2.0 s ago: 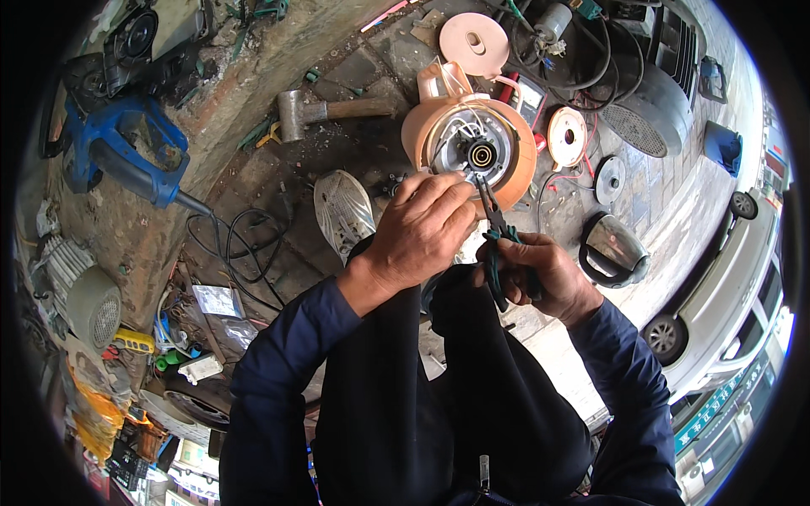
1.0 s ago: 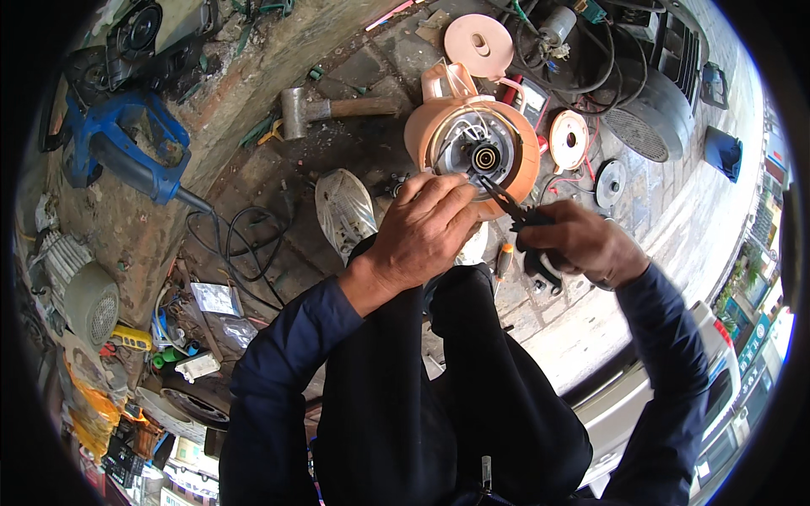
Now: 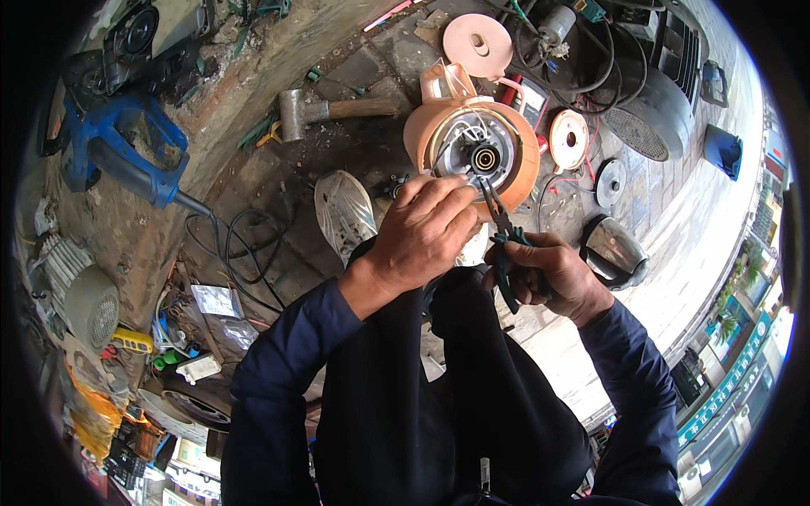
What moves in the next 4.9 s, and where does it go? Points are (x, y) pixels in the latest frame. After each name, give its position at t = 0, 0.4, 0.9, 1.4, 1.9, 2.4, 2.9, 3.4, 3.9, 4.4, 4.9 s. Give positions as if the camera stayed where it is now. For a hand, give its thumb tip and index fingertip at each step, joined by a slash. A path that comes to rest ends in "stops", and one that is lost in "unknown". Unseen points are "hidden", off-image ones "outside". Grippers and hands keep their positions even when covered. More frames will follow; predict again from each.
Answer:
green-handled needle-nose pliers: (506, 233) (503, 233) (520, 224) (525, 190) (511, 230) (501, 232) (502, 232) (502, 232) (502, 232) (529, 209) (547, 254)
right hand: (508, 242)/(492, 260) (511, 236)/(485, 256) (519, 237)/(516, 253) (559, 216)/(563, 211) (514, 239)/(499, 260) (509, 234)/(486, 252) (509, 233)/(487, 255) (507, 234)/(486, 258) (507, 236)/(487, 258) (543, 232)/(555, 227) (547, 268)/(556, 266)

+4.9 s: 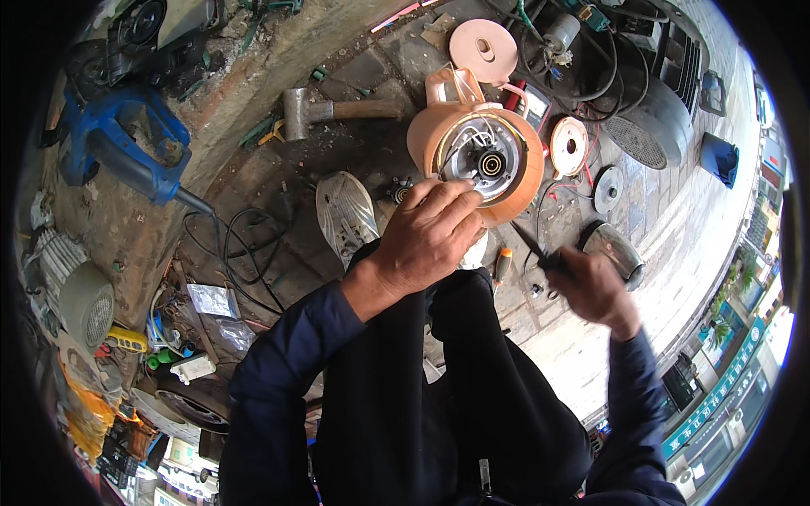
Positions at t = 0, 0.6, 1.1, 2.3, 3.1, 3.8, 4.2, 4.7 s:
green-handled needle-nose pliers: (547, 259) (493, 257) hidden hidden hidden hidden hidden hidden
right hand: (547, 273)/(555, 270) (485, 264)/(496, 264) (513, 247)/(518, 247) (498, 187)/(502, 186) (497, 187)/(503, 186) (496, 186)/(500, 184) (498, 189)/(504, 186) (505, 196)/(507, 182)

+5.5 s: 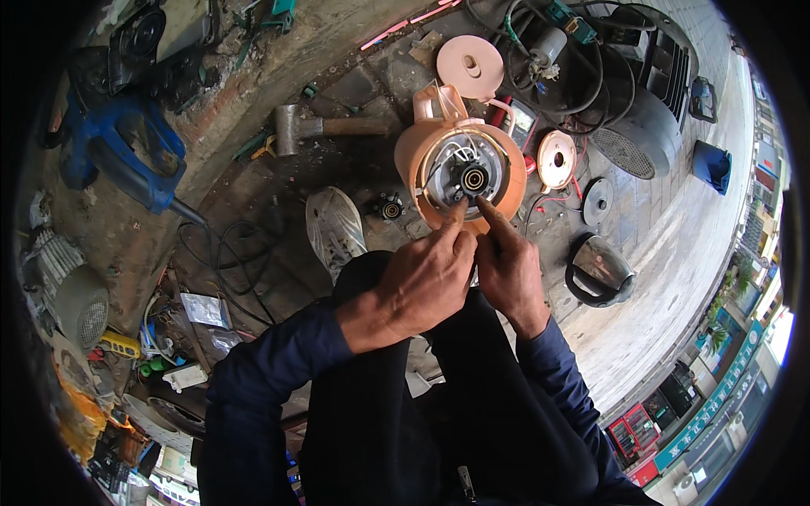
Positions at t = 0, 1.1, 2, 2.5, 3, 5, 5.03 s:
left hand: (461, 263)/(462, 241) (466, 261)/(469, 236) (462, 253)/(469, 204) stops

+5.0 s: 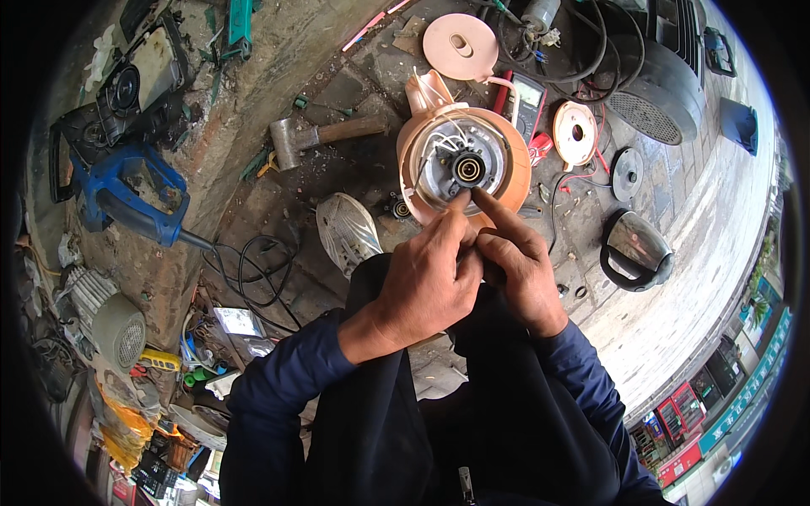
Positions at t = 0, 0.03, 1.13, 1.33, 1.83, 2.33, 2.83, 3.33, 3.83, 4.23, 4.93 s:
left hand: (467, 251)/(472, 192) (467, 251)/(471, 191) (466, 255)/(473, 200) (467, 252)/(473, 203) (470, 258)/(467, 196) (470, 260)/(469, 235) (467, 256)/(470, 193) (470, 259)/(469, 214) (470, 261)/(466, 199) (473, 260)/(468, 199) (465, 256)/(475, 225)

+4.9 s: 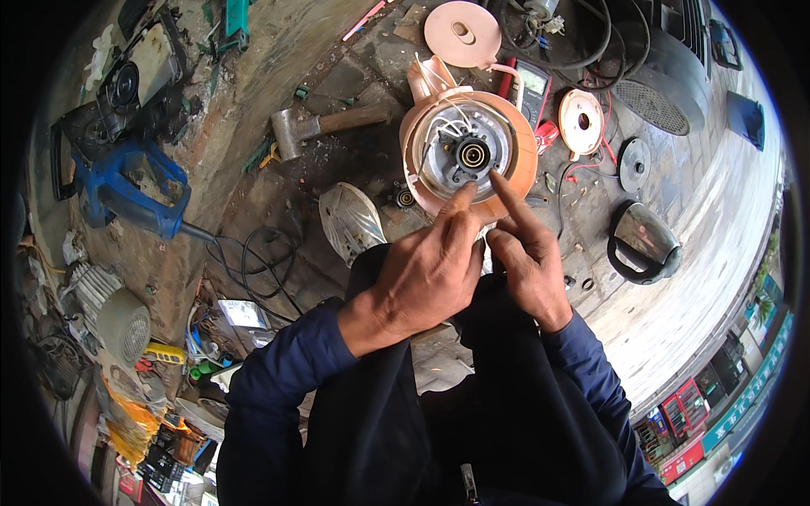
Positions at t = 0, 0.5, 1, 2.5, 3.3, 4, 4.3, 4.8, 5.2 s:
pink electric kettle body: (468, 152) (469, 149) (476, 140) (476, 141) (482, 140) (476, 141) stops
left hand: (469, 245)/(479, 213) (443, 160)/(432, 118) (451, 155)/(440, 99) (449, 156)/(441, 100) unknown
right hand: (491, 231)/(492, 179) (481, 180)/(494, 178) (495, 177)/(502, 173) stops

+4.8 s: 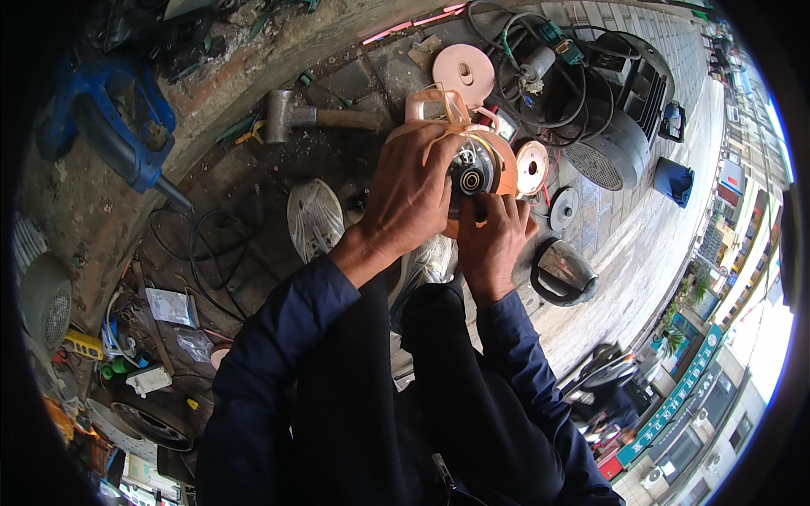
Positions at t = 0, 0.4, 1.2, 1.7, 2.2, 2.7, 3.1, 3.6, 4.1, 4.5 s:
pink electric kettle body: (456, 168) (455, 168) (455, 167) (458, 176) (456, 179) (442, 177) stops
black multimeter probe: hidden hidden hidden hidden hidden (488, 214) (476, 228) hidden hidden hidden
red multimeter probe: hidden hidden hidden hidden hidden (498, 206) (498, 206) (498, 206) (498, 211) (511, 219)
left hand: (438, 178)/(462, 130) (440, 177)/(462, 131) (441, 178)/(462, 131) (438, 178)/(458, 133) (423, 175)/(442, 130) (408, 177)/(407, 123) (376, 176)/(359, 131) (348, 194)/(336, 161) (353, 199)/(342, 168) (367, 248)/(360, 232)
right hand: (467, 204)/(474, 201) (467, 204)/(473, 200) (466, 206)/(472, 200) (502, 248)/(505, 246) (470, 247)/(471, 249) (492, 219)/(491, 217) (474, 230)/(478, 222) (449, 215)/(463, 212) (450, 216)/(461, 209) (472, 237)/(475, 232)

